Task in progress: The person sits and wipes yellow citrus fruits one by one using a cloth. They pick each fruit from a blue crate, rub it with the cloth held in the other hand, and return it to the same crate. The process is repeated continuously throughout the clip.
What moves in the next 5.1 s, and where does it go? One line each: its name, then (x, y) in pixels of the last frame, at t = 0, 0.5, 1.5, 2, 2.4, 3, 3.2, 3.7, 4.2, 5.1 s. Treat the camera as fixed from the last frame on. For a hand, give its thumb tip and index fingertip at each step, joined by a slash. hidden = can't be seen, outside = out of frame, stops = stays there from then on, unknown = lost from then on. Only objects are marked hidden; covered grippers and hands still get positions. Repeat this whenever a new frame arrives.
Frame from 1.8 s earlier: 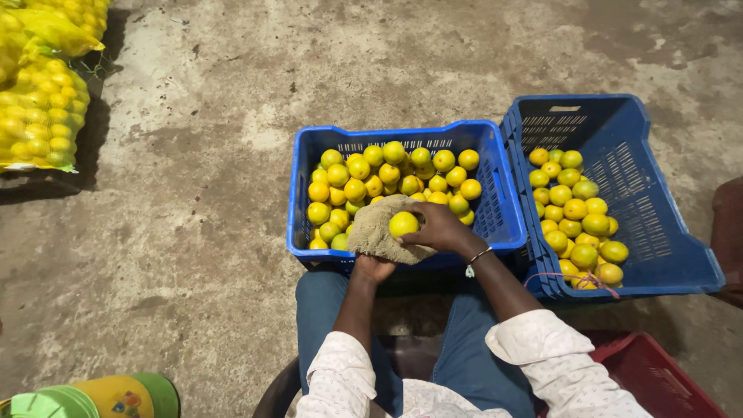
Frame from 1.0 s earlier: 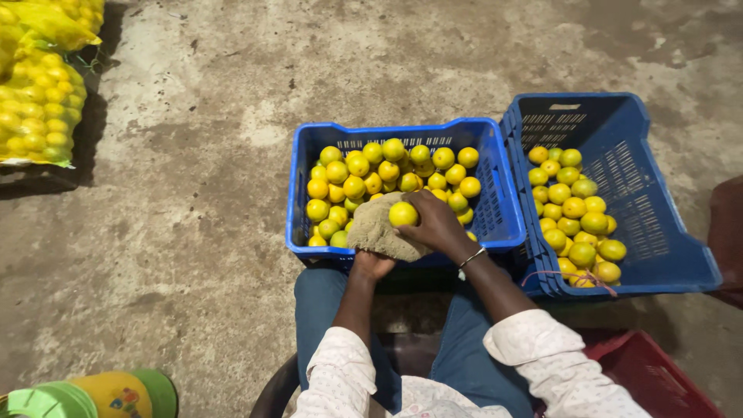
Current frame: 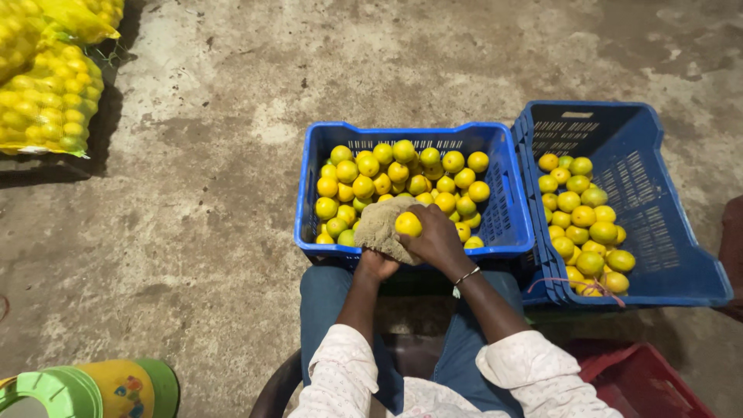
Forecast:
beige cloth: (383, 229) (381, 229) (406, 232) (404, 233) (383, 233) (385, 230) (384, 229) stops
greenish-yellow citrus fruit: (407, 225) (408, 225) (555, 152) stops
yellow citrus fruit: (478, 192) (478, 192) (475, 193) (470, 187) (408, 225) (412, 225) (413, 221) (409, 225) (404, 219) (403, 221)
right hand: (397, 236)/(407, 212) (398, 242)/(410, 211) (463, 203)/(473, 176) (458, 193)/(468, 183) (403, 243)/(406, 214) (404, 238)/(412, 210) (406, 239)/(412, 210) (404, 238)/(409, 212) (402, 236)/(408, 204) (402, 235)/(400, 209)

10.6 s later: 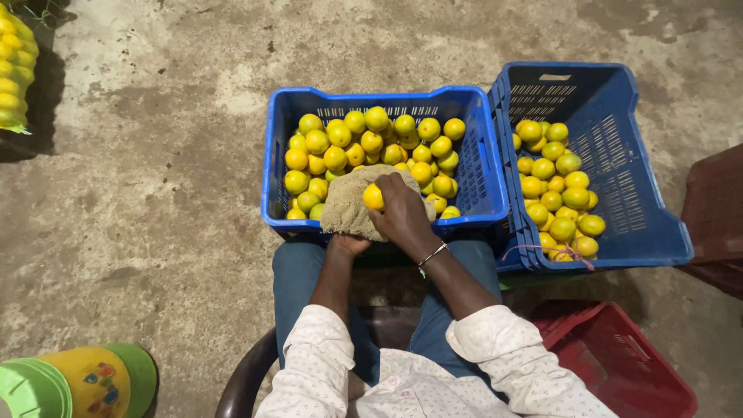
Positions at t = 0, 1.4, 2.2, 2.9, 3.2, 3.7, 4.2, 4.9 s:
beige cloth: (352, 203) (350, 204) (354, 201) (352, 203) (352, 203) (351, 205) (354, 206) (373, 206)
yellow citrus fruit: (374, 196) (376, 197) (380, 200) (381, 200) (381, 203) (379, 196) (380, 205) (556, 181)
right hand: (373, 209)/(379, 182) (377, 215)/(377, 185) (379, 210)/(385, 186) (375, 216)/(381, 190) (379, 218)/(384, 190) (375, 213)/(382, 181) (379, 221)/(385, 189) (460, 167)/(454, 165)

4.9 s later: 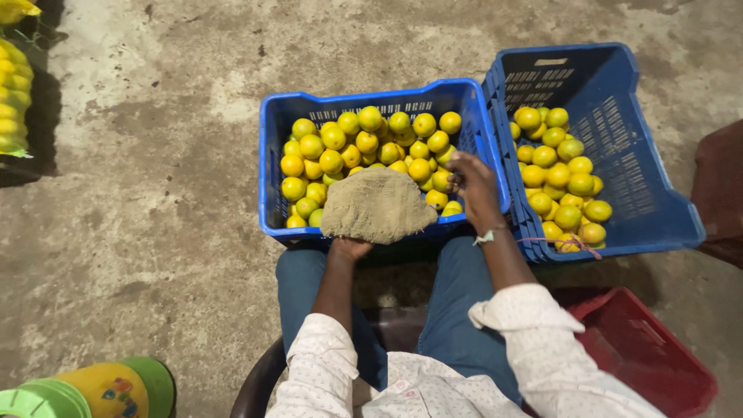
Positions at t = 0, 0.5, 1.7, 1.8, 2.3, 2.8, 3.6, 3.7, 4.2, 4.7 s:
beige cloth: (374, 206) (376, 209) (351, 215) (352, 213) (353, 211) stops
yellow citrus fruit: (419, 170) (418, 168) (361, 199) (370, 191) (379, 204) (381, 201) (380, 202) (377, 203) (379, 199) (382, 197)
right hand: (457, 161)/(452, 158) (417, 182)/(415, 159) (361, 222)/(365, 182) (367, 218)/(372, 178) (373, 220)/(381, 183) (380, 219)/(385, 189) (376, 218)/(384, 186) (375, 219)/(379, 183) (374, 216)/(379, 187) (369, 209)/(390, 187)

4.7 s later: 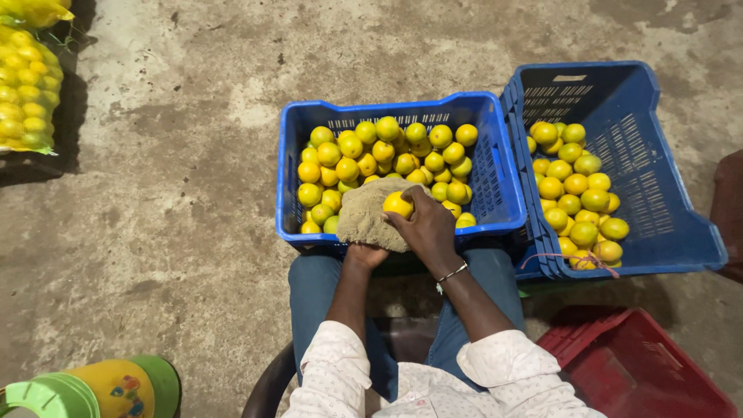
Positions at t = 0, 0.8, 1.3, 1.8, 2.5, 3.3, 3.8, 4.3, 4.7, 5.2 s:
right hand: (382, 217)/(404, 196) (383, 221)/(395, 190) (389, 224)/(395, 194) (387, 222)/(400, 195) (380, 228)/(394, 202) (381, 224)/(393, 195) (376, 225)/(383, 197) (388, 229)/(392, 196) stops

